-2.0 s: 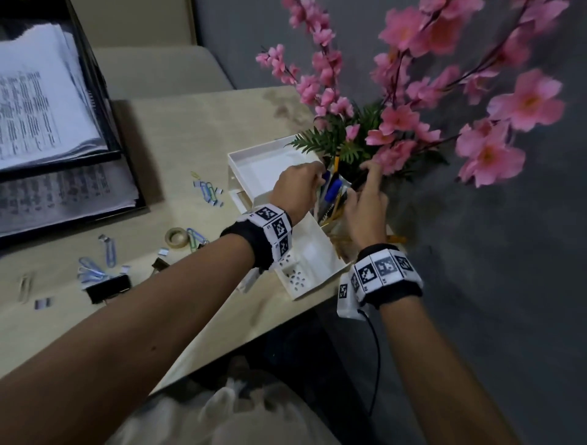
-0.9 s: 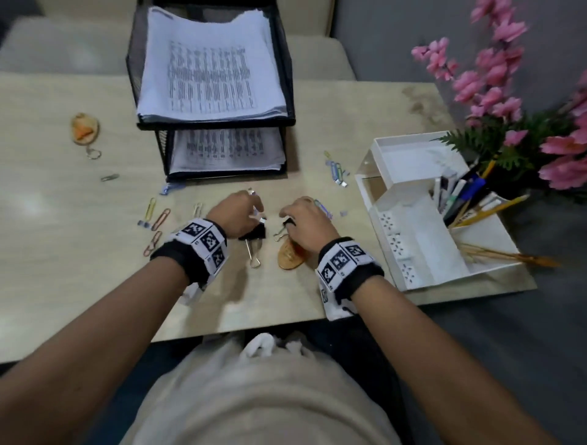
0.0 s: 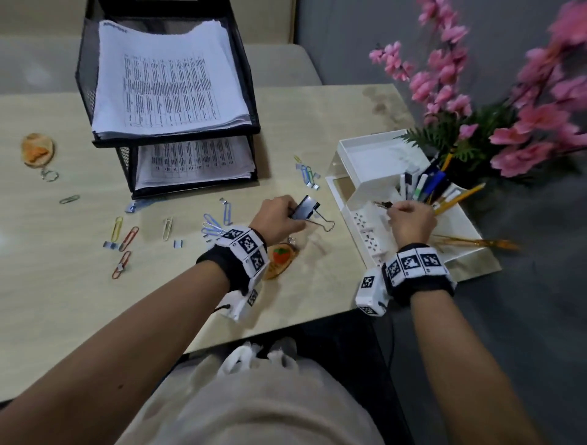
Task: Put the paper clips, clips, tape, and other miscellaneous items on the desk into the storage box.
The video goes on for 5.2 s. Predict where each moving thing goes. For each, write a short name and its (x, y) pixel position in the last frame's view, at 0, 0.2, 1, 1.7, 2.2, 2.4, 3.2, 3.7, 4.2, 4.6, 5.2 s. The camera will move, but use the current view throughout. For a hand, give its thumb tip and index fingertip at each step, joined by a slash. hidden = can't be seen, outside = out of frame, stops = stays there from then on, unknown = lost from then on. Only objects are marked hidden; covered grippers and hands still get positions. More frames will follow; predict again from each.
large black binder clip: (306, 209) (326, 207) (413, 257) (409, 258) stops
small black binder clip: (385, 206) (383, 212) (390, 219) stops
bunch of colored paper clips: (307, 175) (307, 175) (307, 175) (307, 175) (307, 175) (307, 175) hidden hidden (235, 214) (209, 220) (237, 239)
left hand: (304, 223)/(295, 217) (330, 221)/(319, 218) (312, 219)/(313, 221) (373, 206)/(374, 210) (224, 199)/(240, 202) (227, 198)/(243, 199) (233, 180)/(239, 182) (240, 191)/(246, 194) (231, 196)/(237, 197) (199, 191)/(211, 201) (239, 224)/(238, 223)
right hand: (391, 213)/(385, 209) (391, 198)/(386, 201) (437, 242)/(426, 237) (420, 230)/(411, 222) (299, 216)/(306, 215) (302, 217)/(301, 217) (307, 173)/(308, 172) (310, 184)/(308, 184) (298, 149)/(298, 152) (298, 167)/(298, 173) (318, 233)/(314, 233)

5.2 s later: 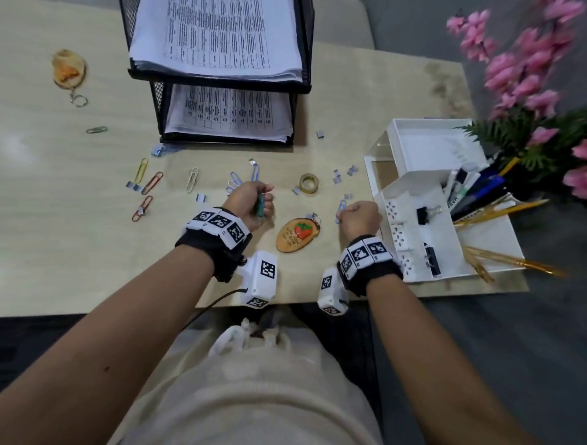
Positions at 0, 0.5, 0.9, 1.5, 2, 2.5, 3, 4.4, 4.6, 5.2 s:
bunch of colored paper clips: (260, 205) (236, 217) (184, 207) (156, 202) (132, 191) (113, 187) (106, 192) (81, 190) (103, 184) (102, 210)
yellow paper clip: (141, 171) (141, 171) (141, 171) (141, 171) (141, 171) (141, 171) (146, 179) hidden (84, 141) hidden
red paper clip: (152, 183) (152, 183) (152, 183) (152, 183) (152, 183) (152, 183) (152, 183) (152, 183) (152, 183) (140, 195)
green paper clip: (96, 129) (96, 129) (96, 129) (96, 129) (96, 129) (96, 129) (96, 129) (93, 143) (76, 145) hidden
left hand: (266, 190)/(266, 189) (222, 187)/(241, 200) (175, 181)/(173, 190) (148, 180)/(144, 184) (112, 166)/(110, 172) (95, 161)/(92, 164) (88, 172)/(89, 171) (49, 168)/(52, 165) (60, 157)/(79, 156) (86, 181)/(77, 191)
right hand: (344, 215)/(339, 214) (261, 199)/(262, 202) (251, 174)/(263, 179) (239, 188)/(242, 185) (176, 164)/(173, 159) (160, 175)/(143, 163) (158, 170)/(156, 174) (113, 141)/(108, 145) (89, 147)/(87, 145) (153, 194)/(142, 196)

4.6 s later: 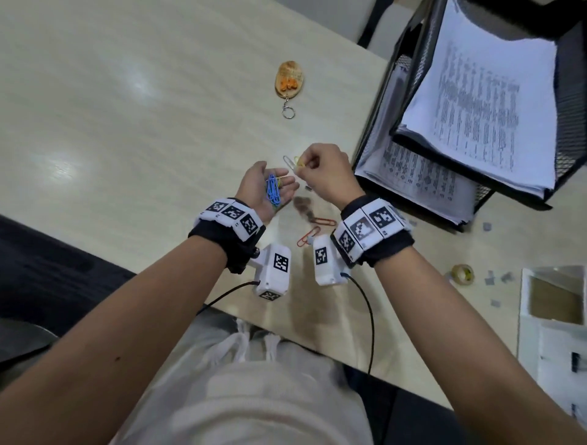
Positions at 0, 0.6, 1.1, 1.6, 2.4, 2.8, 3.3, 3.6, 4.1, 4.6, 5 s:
wooden strawberry keychain: (442, 324) (442, 324) (442, 324) (442, 324) (442, 324) (442, 324) (442, 324) (442, 324) (442, 324) (434, 323) (428, 321)
bunch of colored paper clips: (273, 191) (265, 216) (281, 223) (297, 224) (320, 237) (319, 241) (393, 273) (514, 357) (529, 381) (543, 404) (555, 422)
red paper clip: (324, 221) (312, 223) hidden hidden hidden hidden hidden hidden hidden hidden hidden
red paper clip: (308, 237) (308, 237) (324, 223) hidden hidden hidden hidden hidden hidden hidden hidden
white paper clip: hidden hidden hidden (353, 221) (362, 235) hidden hidden hidden hidden hidden hidden
left hand: (265, 164)/(286, 173) (273, 192)/(273, 203) (283, 198)/(293, 211) (305, 199)/(310, 212) (323, 212)/(333, 225) (330, 214)/(332, 231) (404, 259)/(412, 270) (522, 336)/(537, 354) (583, 400)/outside (522, 321)/(532, 335) (460, 280)/(468, 271)
right hand: (298, 168)/(298, 166) (324, 228)/(317, 226) (333, 232)/(332, 230) (366, 222)/(351, 214) (365, 243)/(362, 237) (405, 265)/(395, 256) (461, 325)/(451, 318) outside/(569, 410) (578, 436)/(565, 415) (538, 382)/(521, 367) (447, 336)/(442, 304)

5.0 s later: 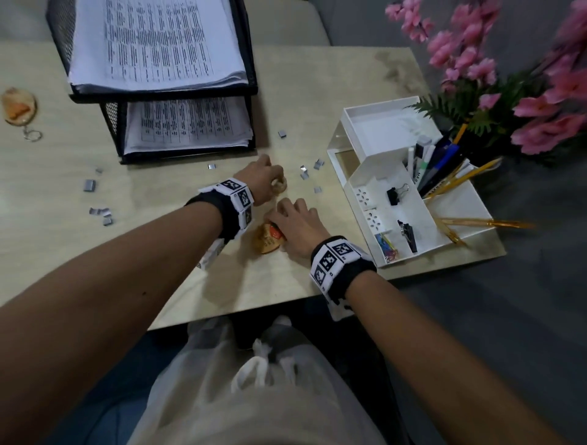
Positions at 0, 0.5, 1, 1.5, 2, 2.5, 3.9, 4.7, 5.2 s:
small tape roll: (279, 184) (259, 177) (313, 163) (330, 170) (351, 176) (362, 195) stops
wooden strawberry keychain: (268, 238) (267, 228) (389, 106) (374, 138) stops
bunch of staple strips: hidden hidden hidden hidden hidden hidden (261, 189) (227, 190) (223, 207)
left hand: (271, 188)/(279, 177) (254, 174)/(252, 176) (315, 170)/(307, 170) (337, 183)/(314, 133) (356, 191)/(335, 132) (323, 169)/(319, 168) (262, 178)/(274, 177) (230, 175)/(229, 179) (227, 189)/(233, 192)
right hand: (285, 239)/(269, 216) (281, 235)/(275, 214) (403, 103)/(394, 90) (397, 117)/(389, 108) (360, 173)/(355, 170) (378, 182)/(376, 181) (300, 182)/(295, 176) (305, 155)/(295, 158) (299, 201)/(290, 202)

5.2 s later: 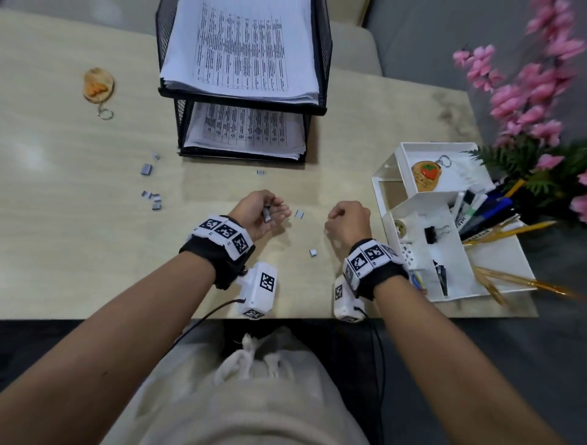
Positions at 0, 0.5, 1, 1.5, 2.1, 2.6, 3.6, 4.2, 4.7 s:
bunch of staple strips: (267, 214) (252, 216) (198, 200) (204, 197) (177, 177) (193, 194) (134, 203) (43, 173) (68, 183)
left hand: (273, 198)/(280, 202) (262, 203)/(256, 209) (208, 185)/(206, 191) (207, 181)/(210, 188) (186, 164)/(180, 168) (201, 180)/(194, 185) (134, 182)/(144, 189) (60, 160)/(35, 162) (73, 167)/(62, 171)
right hand: (339, 222)/(330, 222) (321, 253)/(315, 247) (301, 218)/(288, 219) (248, 180)/(242, 172) (284, 214)/(272, 217) (237, 192)/(230, 182) (130, 196)/(127, 193) (169, 168)/(174, 163) (156, 151)/(158, 152)

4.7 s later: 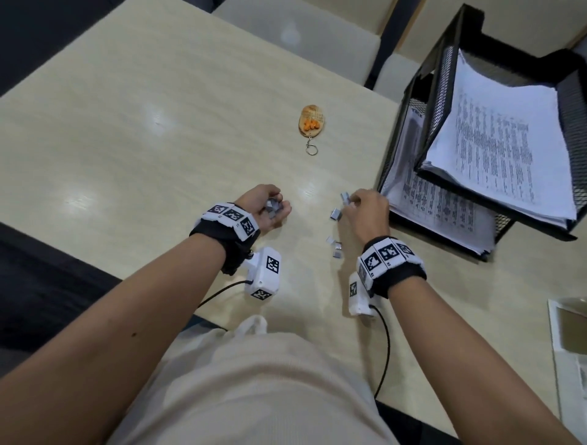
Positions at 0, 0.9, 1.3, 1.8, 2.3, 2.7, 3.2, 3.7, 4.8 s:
wooden keychain with orange decoration: (311, 121) (311, 121) (311, 121) (311, 121) (311, 121) (311, 121) (309, 122) (295, 149) outside
bunch of staple strips: (272, 206) (296, 217) (287, 217) (288, 220) (301, 232) (279, 222) (247, 178) (236, 184) (583, 373)
left hand: (278, 192)/(277, 197) (301, 202)/(305, 209) (289, 201)/(299, 209) (296, 209)/(292, 214) (307, 214)/(316, 225) (287, 209)/(284, 216) (259, 164)/(251, 169) (244, 169)/(239, 174) (583, 362)/outside
right hand: (353, 202)/(350, 201) (342, 207)/(339, 193) (324, 214)/(323, 209) (339, 245)/(327, 238) (322, 220)/(321, 213) (336, 249)/(327, 245) (307, 129)/(305, 121) (304, 163)/(293, 153) outside

